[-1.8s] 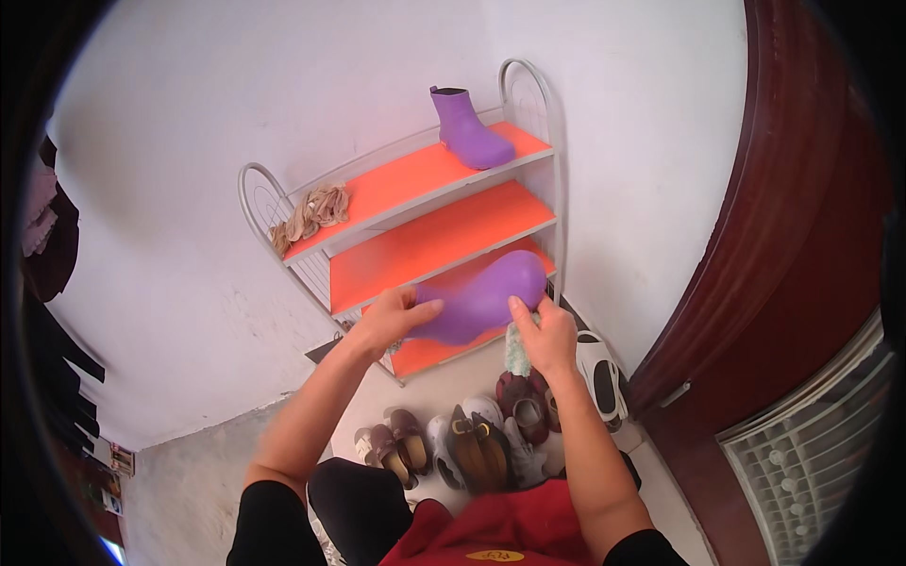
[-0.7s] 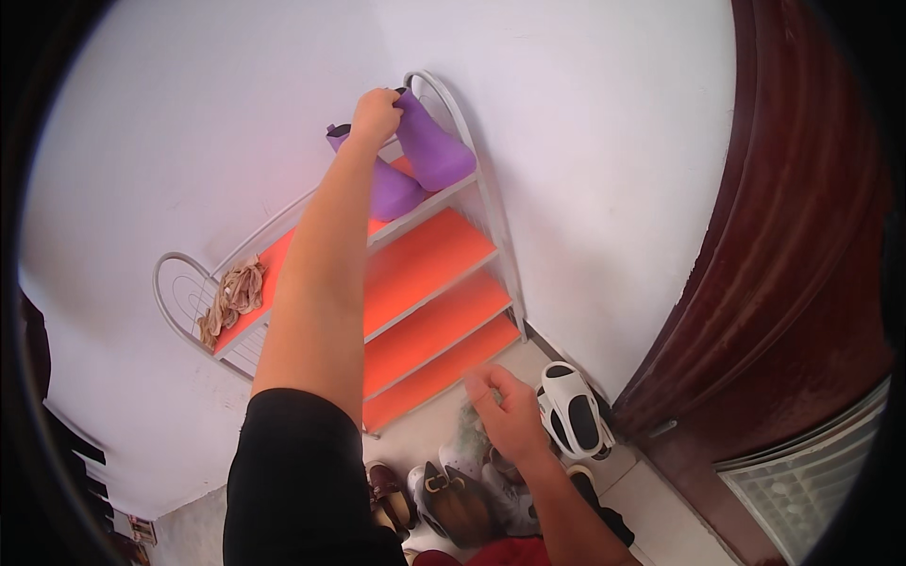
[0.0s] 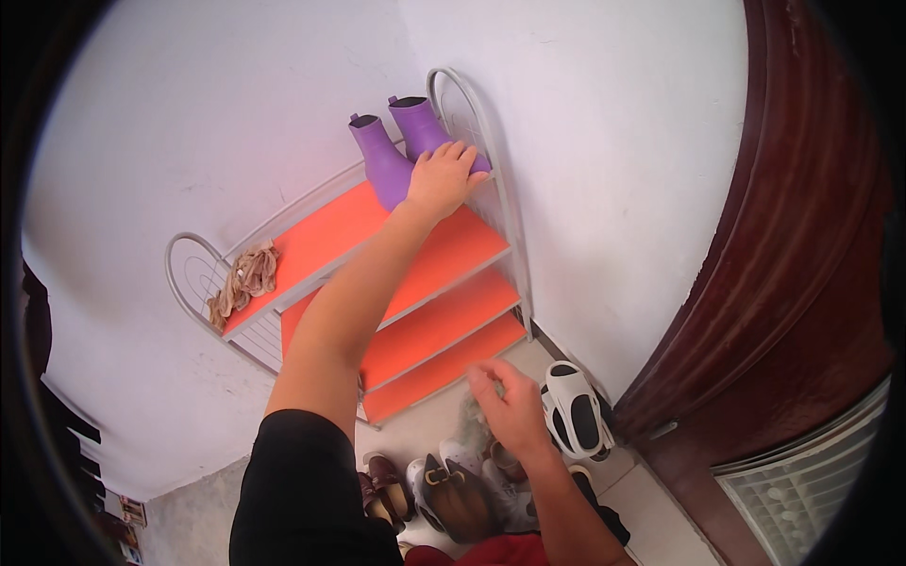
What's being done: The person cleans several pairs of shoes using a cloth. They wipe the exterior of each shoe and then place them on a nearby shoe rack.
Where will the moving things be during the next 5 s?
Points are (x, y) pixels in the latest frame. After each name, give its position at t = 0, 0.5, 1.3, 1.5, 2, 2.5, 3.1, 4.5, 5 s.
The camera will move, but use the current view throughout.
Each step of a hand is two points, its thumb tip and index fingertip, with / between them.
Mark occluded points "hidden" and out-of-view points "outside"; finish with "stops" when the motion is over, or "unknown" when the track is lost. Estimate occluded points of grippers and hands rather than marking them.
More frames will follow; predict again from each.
purple rain boot: (429, 136) (438, 150) (449, 149) stops
purple rain boot: (386, 167) (386, 167) (390, 156) hidden hidden hidden hidden (344, 217) (344, 217)
green and white cloth: (474, 422) (488, 418) (500, 374) (533, 354) (563, 355) (562, 363) (506, 395) (376, 398) (383, 410)
black heeled shoe with gold buckle: (443, 499) (443, 499) (443, 499) (443, 499) (443, 499) (438, 482) (392, 495) (321, 441) (310, 431)
left hand: (481, 175)/(471, 149) (448, 167)/(424, 139) (426, 173)/(381, 171) (440, 236)/(419, 214) (439, 492)/(447, 497) (467, 483)/(457, 479) (388, 480)/(391, 476) (360, 426)/(358, 427) (334, 418)/(351, 410)
right hand: (475, 374)/(475, 370) (490, 365)/(488, 364) (523, 327)/(511, 324) (568, 327)/(547, 312) (582, 323)/(579, 307) (580, 322)/(571, 313) (504, 356)/(497, 357) (364, 390)/(377, 374) (374, 408)/(384, 392)

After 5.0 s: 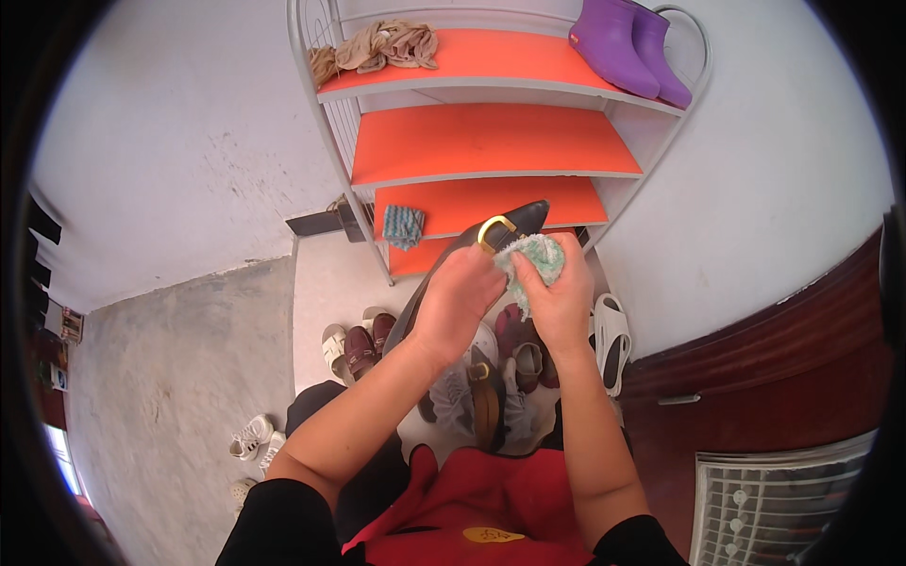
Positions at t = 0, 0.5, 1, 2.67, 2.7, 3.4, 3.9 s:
green and white cloth: (531, 263) (538, 262) (548, 260) (564, 260) (563, 261) (518, 254) (490, 254)
black heeled shoe with gold buckle: (464, 255) (471, 256) (468, 259) (481, 257) (479, 257) (422, 293) (415, 301)
left hand: (467, 249)/(485, 248) (468, 249)/(499, 250) (482, 255)/(502, 261) (496, 278)/(502, 272) (505, 287)/(504, 280) (494, 277)/(498, 260) (488, 278)/(492, 264)
right hand: (520, 256)/(542, 243) (525, 260)/(542, 241) (536, 256)/(557, 240) (566, 231)/(568, 225) (563, 231)/(566, 225) (517, 272)/(533, 235) (495, 291)/(492, 253)

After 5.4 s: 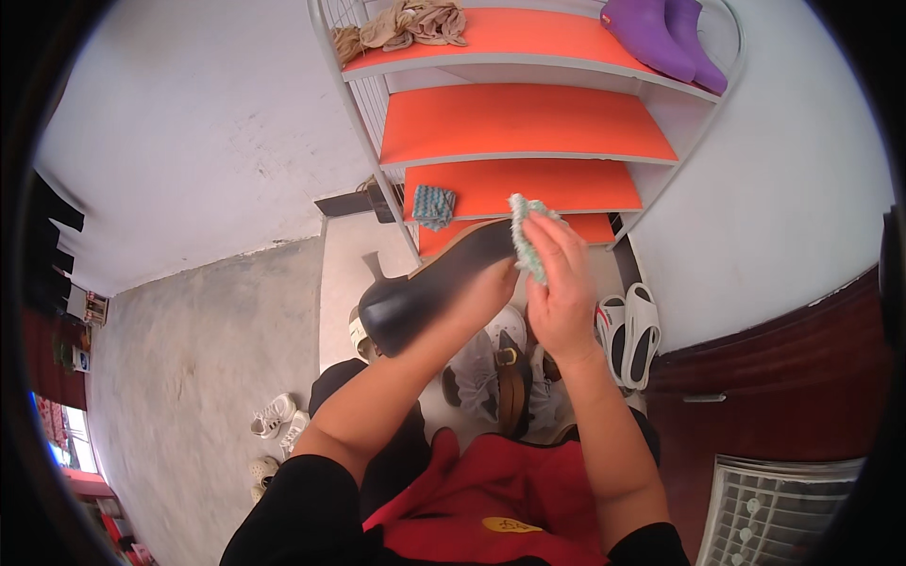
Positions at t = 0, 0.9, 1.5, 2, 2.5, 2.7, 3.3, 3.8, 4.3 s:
green and white cloth: (528, 233) (581, 218) (463, 286) (472, 351) (503, 327) (527, 300) (571, 241) (573, 229) (585, 228)
black heeled shoe with gold buckle: (439, 280) (491, 218) (462, 194) (444, 212) (479, 203) (458, 201) (447, 227) (476, 235) (474, 244)
left hand: (526, 253)/(528, 240) (478, 208)/(489, 204) (427, 184)/(436, 172) (402, 178)/(408, 165) (436, 177)/(460, 182) (489, 207)/(495, 211) (473, 207)/(481, 210) (478, 216)/(501, 222) (499, 229)/(514, 228)
right hand: (535, 267)/(532, 227) (597, 249)/(602, 197) (470, 332)/(470, 277) (480, 330)/(475, 306) (507, 290)/(507, 281) (526, 277)/(535, 260) (573, 262)/(596, 216) (562, 258)/(583, 209) (572, 249)/(587, 215)

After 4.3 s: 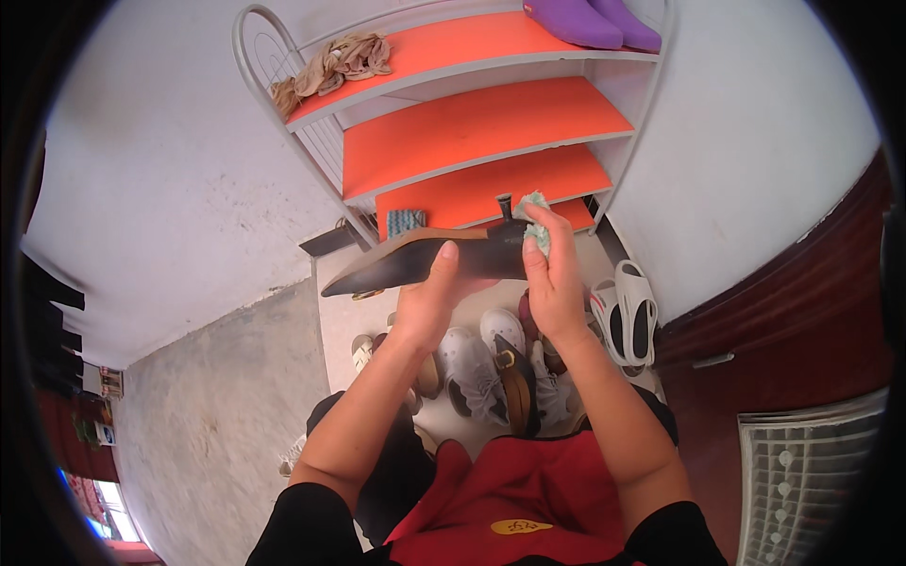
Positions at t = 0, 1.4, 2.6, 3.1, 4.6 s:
green and white cloth: (535, 221) (557, 294) (555, 268) (645, 225) (564, 224)
black heeled shoe with gold buckle: (432, 259) (551, 139) (450, 20) hidden (441, 22)
black heeled shoe with gold buckle: (515, 385) (515, 385) (515, 385) (515, 385) (456, 217)
left hand: (449, 241)/(469, 236) (567, 260)/(568, 243) (444, 15)/(437, 14) (522, 186)/(527, 173) (399, 207)/(442, 184)
right hand: (527, 244)/(534, 208) (591, 229)/(552, 218) (585, 221)/(566, 219) (667, 212)/(653, 189) (588, 200)/(578, 176)

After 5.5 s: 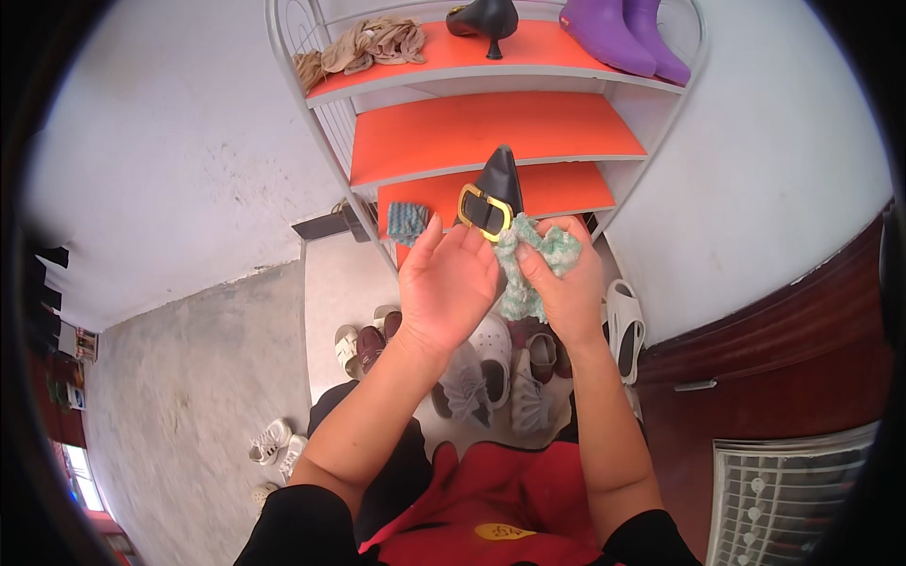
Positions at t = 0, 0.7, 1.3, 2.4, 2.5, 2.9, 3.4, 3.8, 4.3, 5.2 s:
green and white cloth: (534, 260) (578, 247) (569, 253) (566, 253) (567, 256) (604, 229) (573, 229) (531, 236) (549, 234) (453, 292)
black heeled shoe with gold buckle: (488, 219) (492, 250) (488, 226) (475, 261) (473, 263) (454, 270) (450, 282) (448, 298) (451, 296) (417, 311)
left hand: (440, 218)/(472, 217) (515, 270)/(526, 254) (442, 213)/(489, 222) (520, 263)/(532, 262) (530, 270)/(532, 259) (524, 257)/(520, 261) (522, 265)/(520, 250) (525, 274)/(523, 256) (531, 263)/(534, 248) (526, 279)/(522, 271)
right hand: (520, 248)/(536, 236) (581, 222)/(593, 209) (584, 225)/(586, 210) (543, 247)/(567, 237) (544, 251)/(567, 240) (597, 226)/(611, 210) (581, 234)/(586, 219) (528, 263)/(530, 241) (548, 245)/(553, 229) (451, 336)/(434, 302)

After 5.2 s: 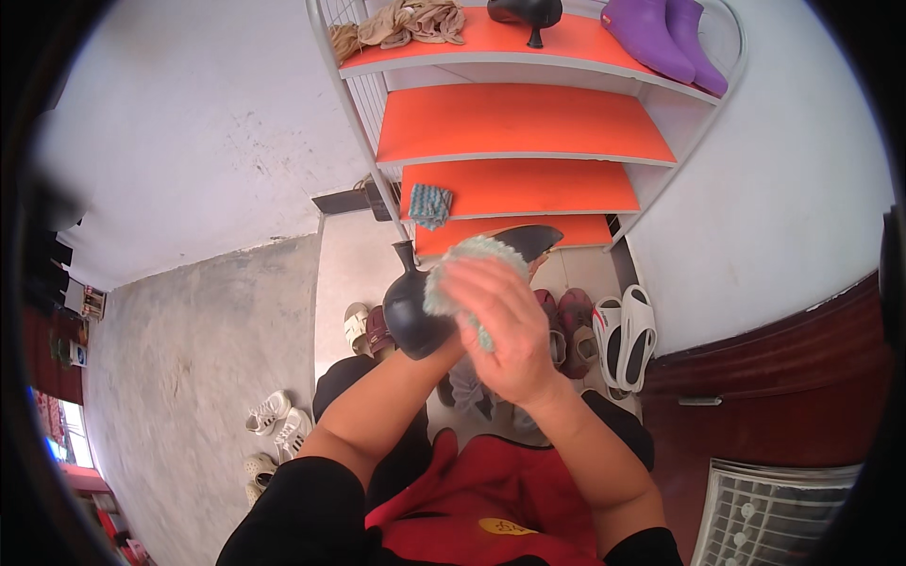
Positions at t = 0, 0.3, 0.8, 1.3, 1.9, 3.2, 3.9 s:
green and white cloth: (474, 276) (395, 360) (595, 237) (588, 232) (517, 290) (549, 297) (565, 238)
black heeled shoe with gold buckle: (433, 293) (459, 264) (464, 260) (488, 244) (499, 207) (471, 228) (468, 213)
left hand: (546, 272)/(543, 264) (542, 251)/(529, 254) (549, 247)/(531, 275) (507, 216)/(525, 222) (464, 193)/(479, 184) (495, 233)/(499, 263) (426, 193)/(459, 215)
right hand: (467, 321)/(453, 284) (402, 400)/(380, 389) (606, 238)/(615, 215) (585, 236)/(597, 220) (496, 292)/(507, 275) (552, 261)/(564, 248) (562, 249)/(570, 224)

